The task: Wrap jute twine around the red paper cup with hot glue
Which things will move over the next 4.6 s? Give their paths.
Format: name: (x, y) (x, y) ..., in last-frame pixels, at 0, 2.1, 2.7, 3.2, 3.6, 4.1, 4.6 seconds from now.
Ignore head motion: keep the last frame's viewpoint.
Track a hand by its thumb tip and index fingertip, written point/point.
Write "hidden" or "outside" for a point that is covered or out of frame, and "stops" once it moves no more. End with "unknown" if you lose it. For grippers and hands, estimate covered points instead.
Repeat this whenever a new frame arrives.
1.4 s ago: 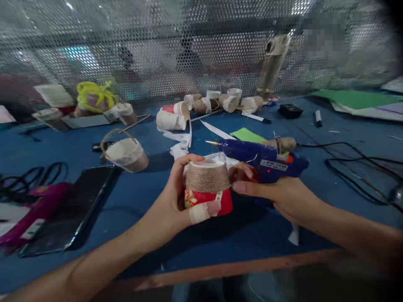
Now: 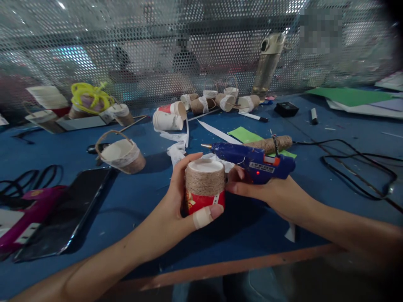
red paper cup wrapped in twine: (205, 187) (200, 183) (191, 183) (186, 179) (185, 179) (188, 179) (184, 178)
blue hot glue gun: (255, 162) (261, 165) (287, 196) (288, 206) (290, 210) (289, 215) (285, 205)
left hand: (218, 207)/(201, 157) (214, 198)/(199, 156) (198, 197)/(191, 151) (198, 203)/(183, 146) (196, 204)/(180, 147) stops
right hand: (226, 189)/(242, 181) (227, 188)/(243, 186) (250, 200)/(265, 205) (255, 202)/(272, 209) (260, 198)/(274, 205) (257, 202)/(271, 208) (256, 194)/(272, 203)

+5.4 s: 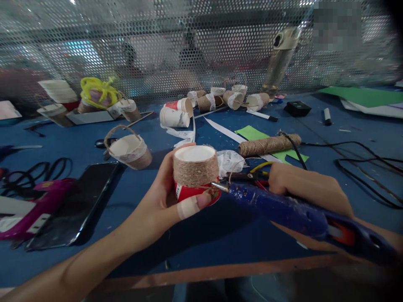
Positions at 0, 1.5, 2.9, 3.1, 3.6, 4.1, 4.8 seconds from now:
blue hot glue gun: (302, 217) (305, 211) (303, 225) (306, 216) (303, 173) (273, 169) (297, 157)
left hand: (212, 199)/(197, 149) (201, 193)/(196, 155) (214, 196)/(200, 153) (203, 198)/(195, 152) (211, 201)/(201, 156) (210, 194)/(198, 152) (211, 194)/(202, 157)
right hand: (268, 195)/(285, 209) (270, 198)/(289, 207) (274, 189)/(287, 213) (269, 191)/(288, 207) (255, 182)/(256, 174) (245, 191)/(247, 193) (253, 187)/(272, 178)

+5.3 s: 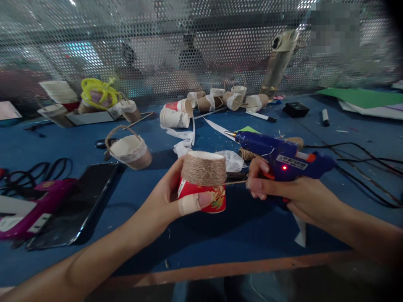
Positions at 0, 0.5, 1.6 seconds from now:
red paper cup wrapped in twine: (203, 181) (205, 184) (210, 188)
blue hot glue gun: (282, 156) (277, 157) (273, 159)
left hand: (217, 193)/(210, 162) (215, 199)/(212, 166) (223, 204)/(218, 167)

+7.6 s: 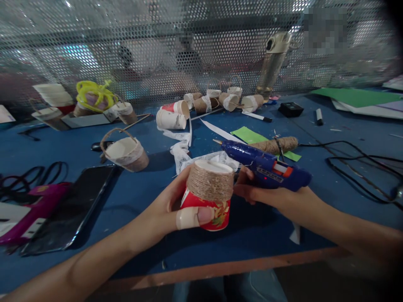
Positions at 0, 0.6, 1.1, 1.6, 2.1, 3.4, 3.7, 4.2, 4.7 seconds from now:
red paper cup wrapped in twine: (208, 195) (207, 188) (205, 186) (202, 182) (194, 179) (182, 173) (183, 174) (185, 175) (187, 175)
blue hot glue gun: (266, 166) (268, 164) (270, 166) (280, 166) (295, 175) (286, 178) (282, 189) (289, 203) (290, 208)
left hand: (215, 211)/(217, 166) (209, 198)/(215, 164) (213, 196)/(216, 163) (203, 187)/(212, 163) (193, 180)/(203, 166) (179, 180)/(185, 147) (183, 178)/(188, 149) (185, 179)/(191, 153) (184, 184)/(190, 152)
right hand: (233, 195)/(248, 186) (234, 192)/(251, 181) (233, 195)/(252, 185) (238, 185)/(253, 190) (248, 187)/(266, 197) (247, 182)/(265, 194) (246, 194)/(260, 201) (253, 205)/(266, 209) (256, 210)/(274, 210)

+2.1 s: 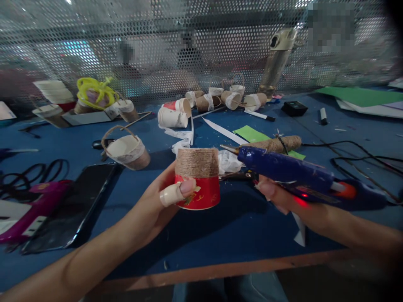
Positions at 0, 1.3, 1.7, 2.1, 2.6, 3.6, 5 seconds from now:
red paper cup wrapped in twine: (197, 178) (185, 172) (186, 173) (188, 174) (190, 174) (188, 174) (186, 173)
blue hot glue gun: (302, 175) (292, 178) (287, 189) (295, 203) (296, 209) (290, 201) (292, 204)
left hand: (197, 179)/(206, 165) (183, 179)/(188, 145) (187, 177)/(190, 147) (189, 178)/(194, 151) (187, 183)/(193, 150) (188, 179)/(190, 150) (186, 180)/(190, 145)
right hand: (252, 187)/(271, 197) (251, 182)/(270, 194) (250, 194)/(264, 201) (257, 205)/(270, 209) (260, 210)/(278, 211) (259, 205)/(275, 210) (259, 206)/(274, 210)

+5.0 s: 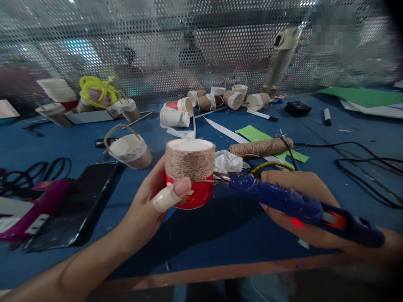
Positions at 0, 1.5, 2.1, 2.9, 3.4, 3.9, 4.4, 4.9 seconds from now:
red paper cup wrapped in twine: (190, 173) (190, 173) (191, 173) (206, 179) (207, 179) (213, 184) (216, 187) (219, 188)
blue hot glue gun: (297, 206) (297, 205) (298, 206) (294, 177) (292, 159) (280, 157) (282, 159) (282, 160)
left hand: (189, 180)/(193, 144) (185, 171)/(192, 144) (182, 163)/(192, 147) (203, 183)/(206, 155) (208, 180)/(204, 152) (210, 185)/(204, 153) (208, 190)/(206, 155) (214, 192)/(213, 157)

